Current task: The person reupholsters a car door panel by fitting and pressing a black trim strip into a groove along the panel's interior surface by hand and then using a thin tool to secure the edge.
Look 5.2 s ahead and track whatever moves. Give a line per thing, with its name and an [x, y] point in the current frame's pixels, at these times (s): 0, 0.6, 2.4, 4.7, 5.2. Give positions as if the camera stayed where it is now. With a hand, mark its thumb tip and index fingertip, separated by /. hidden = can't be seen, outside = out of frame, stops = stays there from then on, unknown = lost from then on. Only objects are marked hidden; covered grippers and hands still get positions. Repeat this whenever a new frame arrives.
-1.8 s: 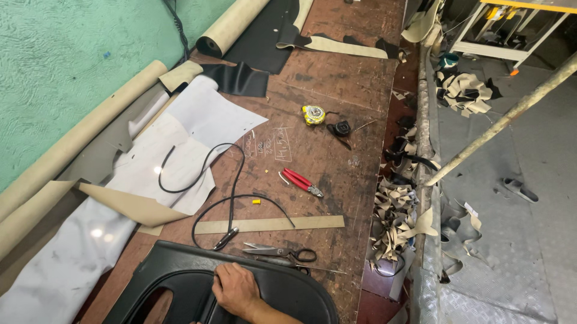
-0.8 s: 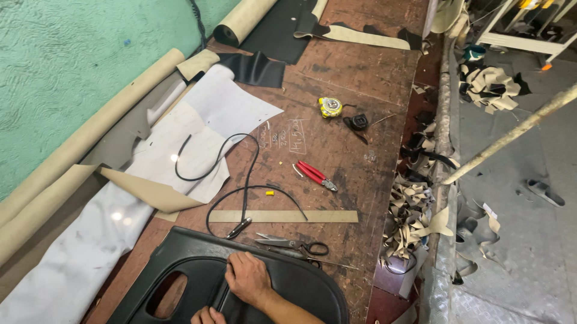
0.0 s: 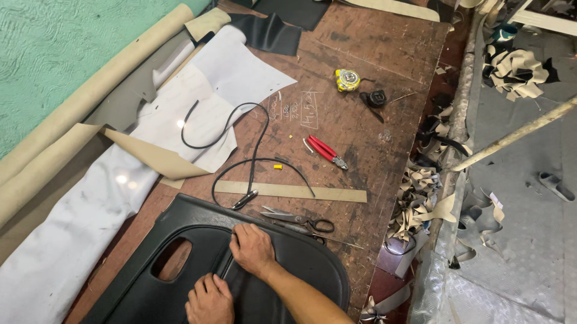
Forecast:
left hand: [214, 275]/[209, 278] [215, 275]/[209, 277] [247, 275]/[242, 284] unknown
right hand: [232, 237]/[236, 234] [232, 238]/[236, 234] [261, 240]/[261, 239] unknown

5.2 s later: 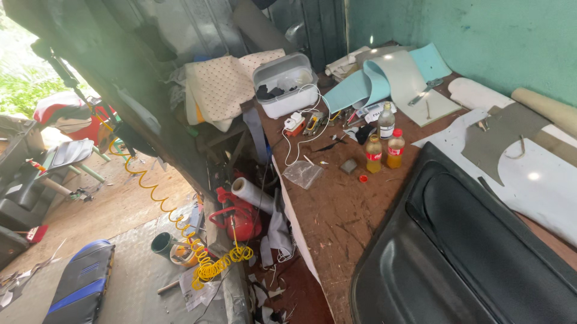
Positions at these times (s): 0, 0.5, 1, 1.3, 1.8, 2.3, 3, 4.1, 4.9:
thin black trim strip: [424, 198] [424, 198] [424, 198] [424, 198] [424, 198] [424, 198] [408, 173] [419, 166] [418, 168]

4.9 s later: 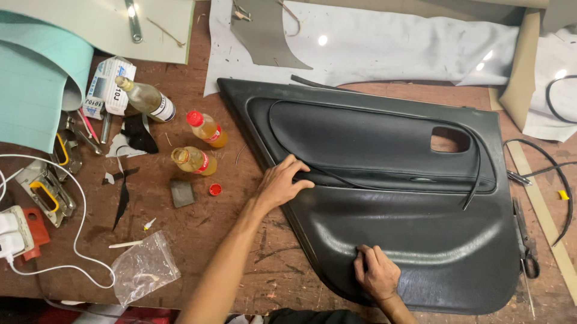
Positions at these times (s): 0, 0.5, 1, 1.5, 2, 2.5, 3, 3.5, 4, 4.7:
thin black trim strip: [274, 135] [275, 136] [276, 137] [277, 136] [281, 134] [280, 136] [280, 138] [285, 139] [289, 138] [306, 139]
left hand: [310, 185]/[305, 172] [321, 186]/[303, 172] [305, 185]/[307, 173] [318, 187]/[305, 173] [311, 185]/[310, 178] [305, 191]/[311, 184] [310, 185]/[317, 177] [342, 189]/[350, 184] [334, 193]/[353, 189] [348, 204]/[363, 199]

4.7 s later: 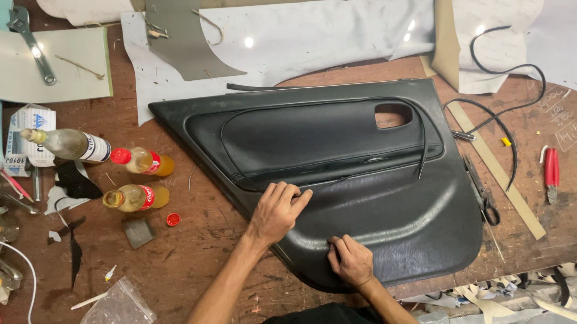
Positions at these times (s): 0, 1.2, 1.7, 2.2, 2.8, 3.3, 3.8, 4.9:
thin black trim strip: [224, 148] [225, 151] [221, 151] [222, 150] [223, 149] [222, 145] [235, 148] [269, 134]
left hand: [296, 199]/[309, 190] [356, 197]/[359, 174] [383, 201]/[387, 166] [357, 204]/[365, 173] [388, 195]/[395, 165] [416, 184]/[427, 156] [442, 147]/[441, 122] [421, 163]/[404, 157]
right hand: [331, 245]/[331, 238] [331, 247]/[332, 241] [328, 249]/[332, 237] [329, 250]/[332, 241] [328, 252]/[334, 243] [326, 256]/[328, 248] [329, 264]/[328, 255] [425, 164]/[436, 158]

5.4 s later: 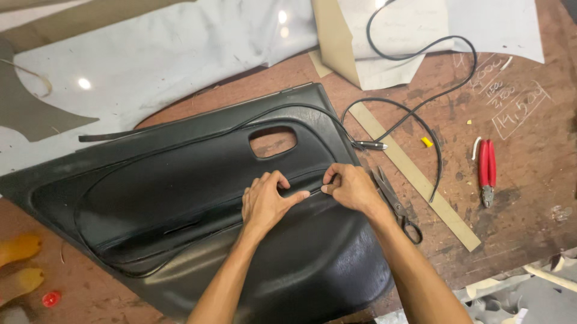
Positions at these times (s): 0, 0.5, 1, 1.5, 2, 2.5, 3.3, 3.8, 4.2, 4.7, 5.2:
thin black trim strip: [76, 214] [76, 220] [80, 223] [77, 224] [79, 225] [79, 232] [78, 232] [79, 236] [80, 235] [78, 231] [77, 232]
left hand: [308, 195]/[285, 189] [315, 197]/[287, 184] [299, 202]/[294, 181] [300, 199]/[294, 180] [301, 198]/[295, 181] [300, 199]/[294, 181] [300, 200]/[293, 181] [300, 200]/[293, 182] [299, 201]/[293, 183] [298, 201]/[292, 183] [318, 186]/[310, 175]
right hand: [324, 188]/[329, 182] [324, 187]/[332, 180] [332, 185]/[337, 179] [346, 168]/[350, 169] [342, 170]/[349, 171] [342, 170]/[350, 169] [343, 173]/[352, 170] [341, 169]/[353, 168] [339, 171]/[352, 170] stops

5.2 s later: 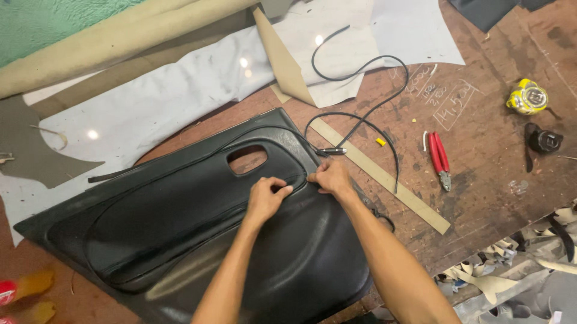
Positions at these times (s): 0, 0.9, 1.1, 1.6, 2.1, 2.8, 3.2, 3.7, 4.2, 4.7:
small yellow chalk piece: [380, 141] [377, 142] [350, 144] [303, 174] [304, 179] [404, 150] stops
left hand: [291, 189]/[284, 182] [303, 182]/[288, 180] [304, 181]/[289, 180] [300, 178]/[299, 168] [297, 178]/[297, 174] [267, 189]/[262, 194] [269, 189]/[264, 193] [270, 188]/[265, 194] [274, 186]/[269, 192] [274, 184]/[270, 190]
right hand: [309, 177]/[318, 175] [374, 146]/[378, 140] [353, 148]/[352, 144] [307, 176]/[302, 172] [302, 185]/[302, 176] [340, 176]/[332, 173] [309, 195]/[307, 195] [299, 204]/[306, 203] [302, 202]/[310, 202] [303, 201]/[311, 199]

